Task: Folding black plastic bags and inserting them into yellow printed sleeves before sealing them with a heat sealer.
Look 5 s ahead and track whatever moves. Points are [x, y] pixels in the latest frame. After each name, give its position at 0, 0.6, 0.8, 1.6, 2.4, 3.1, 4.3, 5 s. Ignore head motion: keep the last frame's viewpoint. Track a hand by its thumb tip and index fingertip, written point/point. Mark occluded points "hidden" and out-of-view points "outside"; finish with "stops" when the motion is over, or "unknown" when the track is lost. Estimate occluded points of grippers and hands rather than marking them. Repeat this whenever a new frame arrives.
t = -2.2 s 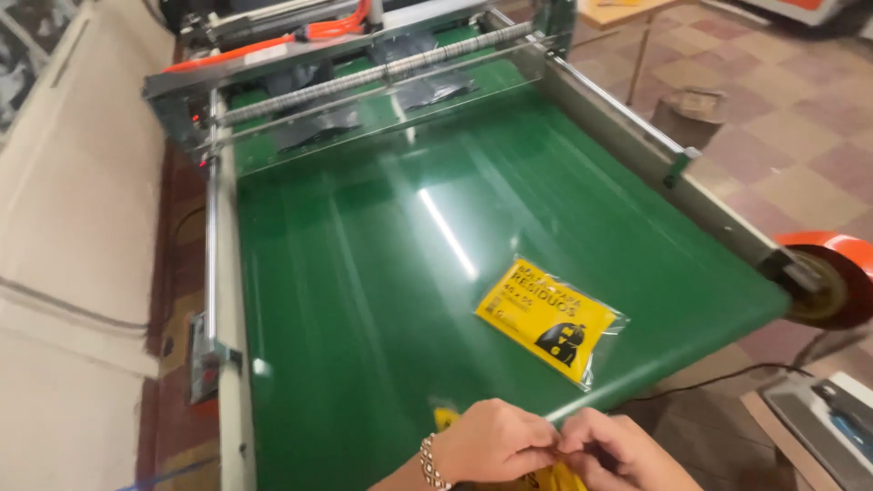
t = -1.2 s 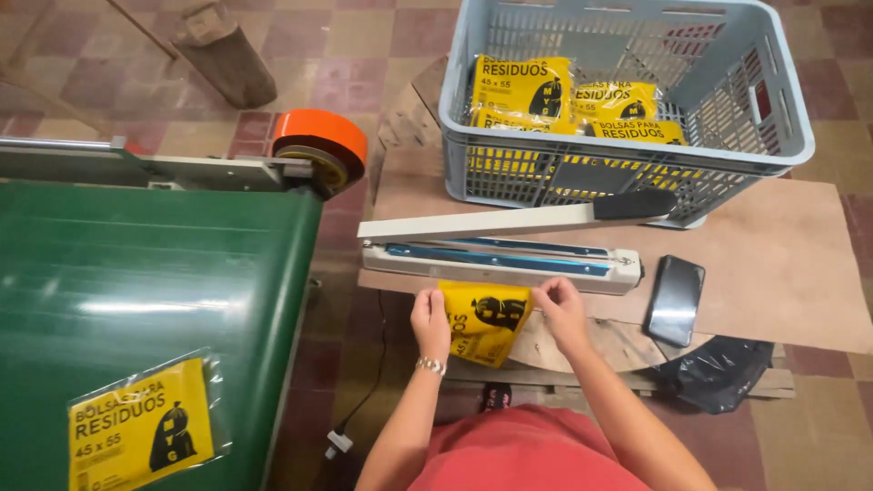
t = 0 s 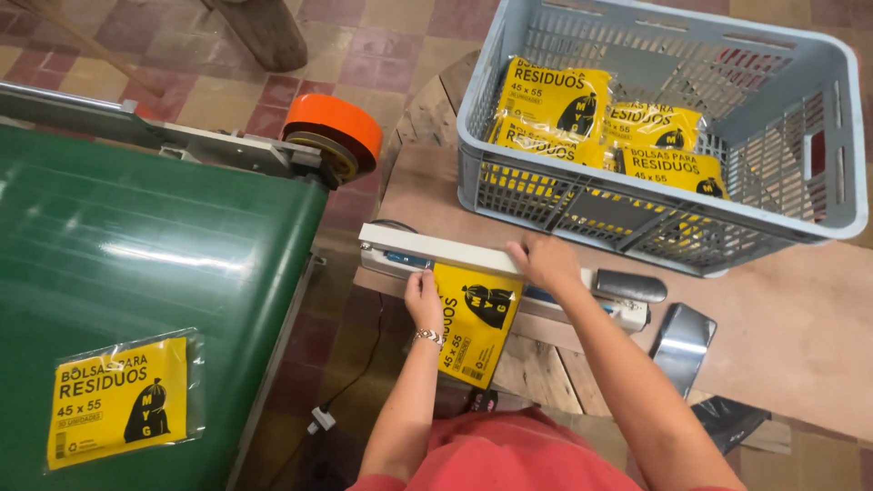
yellow printed pack of bags: [473, 325] [475, 329] [476, 331] [476, 333] [477, 319] [443, 326] hidden [715, 107]
yellow printed pack of bags: [121, 401] [121, 401] [121, 401] [121, 401] [121, 401] [121, 401] [121, 401] [377, 362]
left hand: [431, 273]/[437, 278] [436, 272]/[439, 275] [463, 283]/[453, 280] [467, 287]/[454, 282] [467, 289]/[454, 284] [408, 346]/[391, 325] [162, 326]/[162, 322] [304, 350]/[318, 362]
right hand: [508, 247]/[526, 257] [506, 248]/[526, 259] [507, 248]/[527, 260] [508, 249]/[527, 262] [513, 246]/[523, 253] [419, 324]/[441, 322] unknown

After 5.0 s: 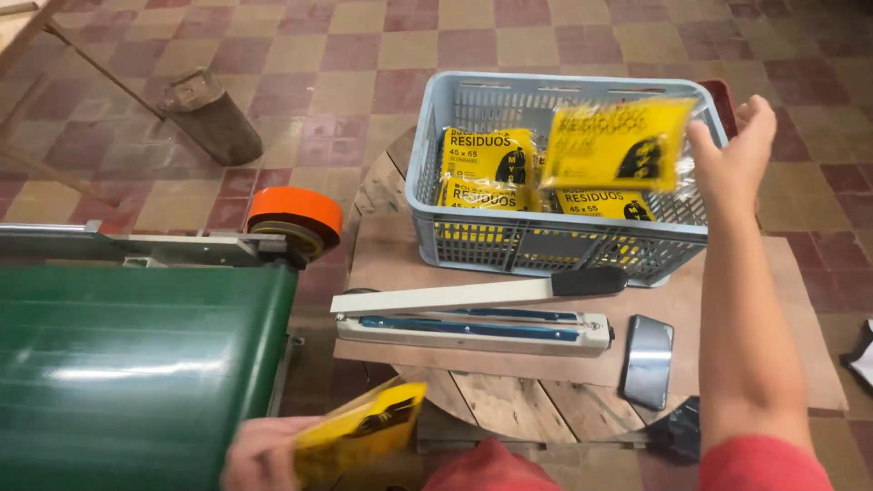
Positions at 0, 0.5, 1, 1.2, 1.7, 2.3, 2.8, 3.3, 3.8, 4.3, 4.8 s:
yellow printed pack of bags: [617, 145] [575, 175] stops
yellow printed pack of bags: [357, 431] [467, 384] [468, 384] [461, 382] [461, 375] [459, 372] [455, 373] [449, 373] [444, 369] stops
left hand: [281, 432]/[296, 442] [412, 362]/[417, 362] [418, 344]/[425, 346] [411, 344]/[419, 347] [409, 336]/[416, 342] [406, 335]/[413, 338] [399, 335]/[407, 337] [395, 335]/[403, 338] [425, 338]/[415, 338] stops
right hand: [693, 135]/[724, 124] [494, 378]/[497, 354] [498, 348]/[497, 348] [501, 339]/[500, 351] [465, 303]/[483, 307] [465, 293]/[484, 301] [468, 286]/[484, 291] [466, 294]/[488, 303] [463, 301]/[489, 305] stops

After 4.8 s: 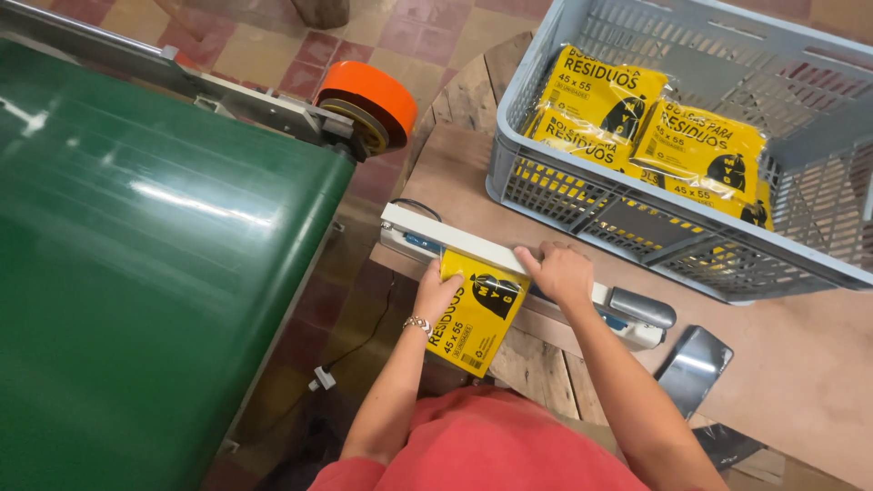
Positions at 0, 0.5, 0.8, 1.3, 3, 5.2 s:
yellow printed pack of bags: [473, 311] [480, 310] [475, 328] [488, 375] [590, 156] hidden
white heat sealer with lever arm: [524, 269] [528, 264] [499, 258] stops
left hand: [468, 280]/[460, 274] [462, 291]/[457, 283] [465, 332]/[456, 318] [481, 374]/[480, 366] unknown
right hand: [517, 252]/[542, 265] [533, 239]/[539, 239] [483, 330]/[503, 315] [523, 413]/[526, 385] [717, 193]/[746, 184] outside

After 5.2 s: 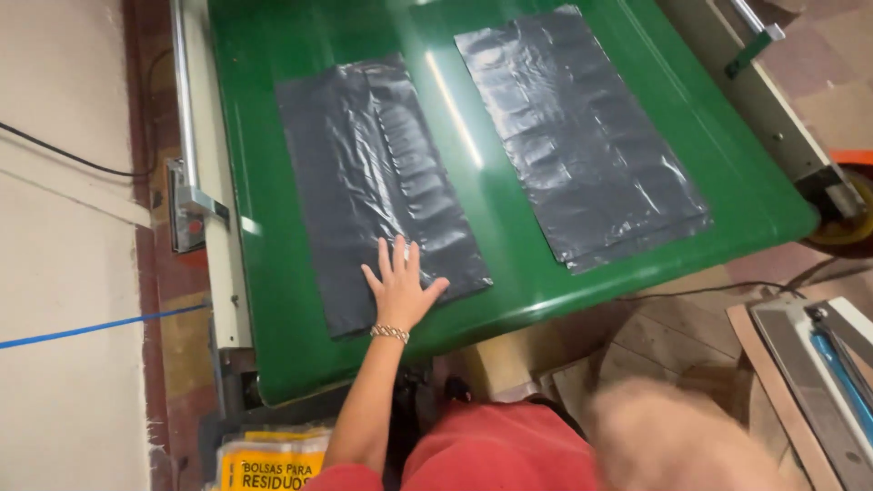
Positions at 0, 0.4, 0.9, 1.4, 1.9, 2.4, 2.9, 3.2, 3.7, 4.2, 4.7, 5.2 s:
stack of black plastic bags: [379, 191] [379, 191] [377, 192] [416, 199] [414, 190] [411, 202] [416, 203] [424, 226] [422, 225] [422, 218] [446, 251] [385, 253]
stack of black plastic bags: [580, 136] [580, 136] [580, 136] [580, 136] [580, 136] [580, 136] [580, 136] [580, 136] [580, 136] [580, 136] [580, 136] [559, 154]
left hand: [446, 283]/[415, 247] [455, 314]/[419, 265] [453, 310]/[421, 264] [369, 326]/[374, 306] [355, 202]/[347, 199] [345, 222]/[344, 223] [347, 221]/[343, 228] [338, 221]/[343, 220] [433, 212]/[415, 188] [387, 273]/[378, 270] [392, 235]/[389, 247] [478, 247]/[475, 212]
right hand: [619, 431]/[609, 447] [470, 240]/[485, 245] [443, 247]/[467, 234] [504, 257]/[488, 248] [479, 139]/[485, 149] [436, 143]/[453, 122] [436, 129]/[433, 110] [496, 215]/[483, 209] [401, 214]/[397, 182] [419, 268]/[408, 225] [472, 268]/[463, 266] [657, 199]/[700, 190]

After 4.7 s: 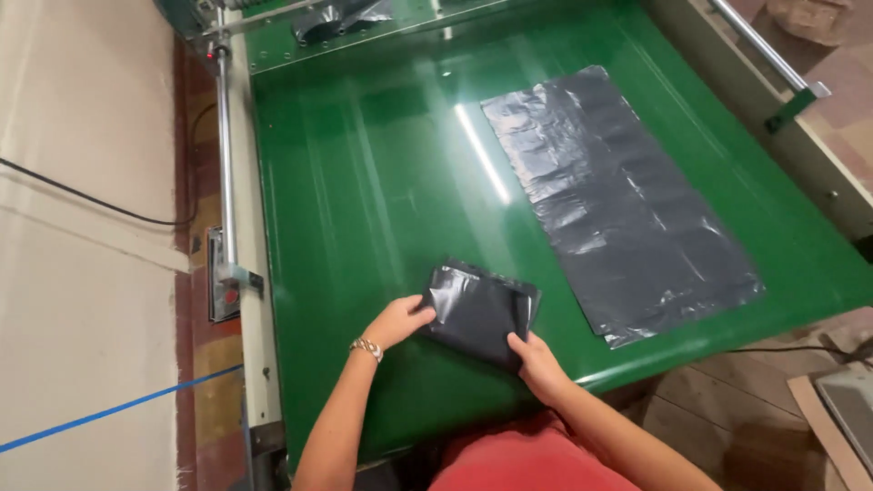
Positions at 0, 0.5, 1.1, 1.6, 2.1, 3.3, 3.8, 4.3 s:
stack of black plastic bags: [479, 314] [423, 317] [443, 327] stops
stack of black plastic bags: [617, 202] [589, 209] [590, 200] [571, 228] [559, 233] [589, 256] [601, 255] [610, 277]
left hand: [425, 302]/[422, 314] [513, 316]/[509, 281] [597, 311]/[596, 286] [541, 250]/[534, 255] [525, 243]/[520, 255] [617, 247]/[599, 220] [603, 304]/[596, 309] [582, 227]/[581, 261]
right hand: [507, 336]/[497, 332] [701, 260]/[749, 251] [725, 214]/[738, 193] [664, 174]/[666, 190] [608, 160]/[622, 151] [587, 230]/[584, 204] [611, 323]/[599, 281] [667, 309]/[665, 319]

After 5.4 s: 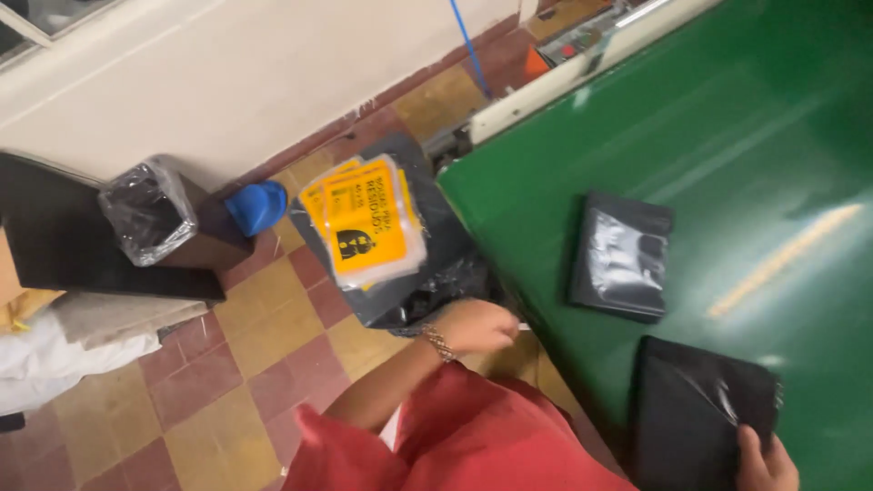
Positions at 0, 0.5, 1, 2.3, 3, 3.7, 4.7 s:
stack of black plastic bags: [703, 416] [627, 393] [549, 369] [235, 152] [321, 30] outside outside
yellow printed sleeve: [368, 222] [348, 214] [324, 182] outside outside outside outside
left hand: [508, 341]/[502, 340] [369, 269]/[368, 257] [328, 202]/[335, 207] [126, 78]/[139, 77] outside outside outside

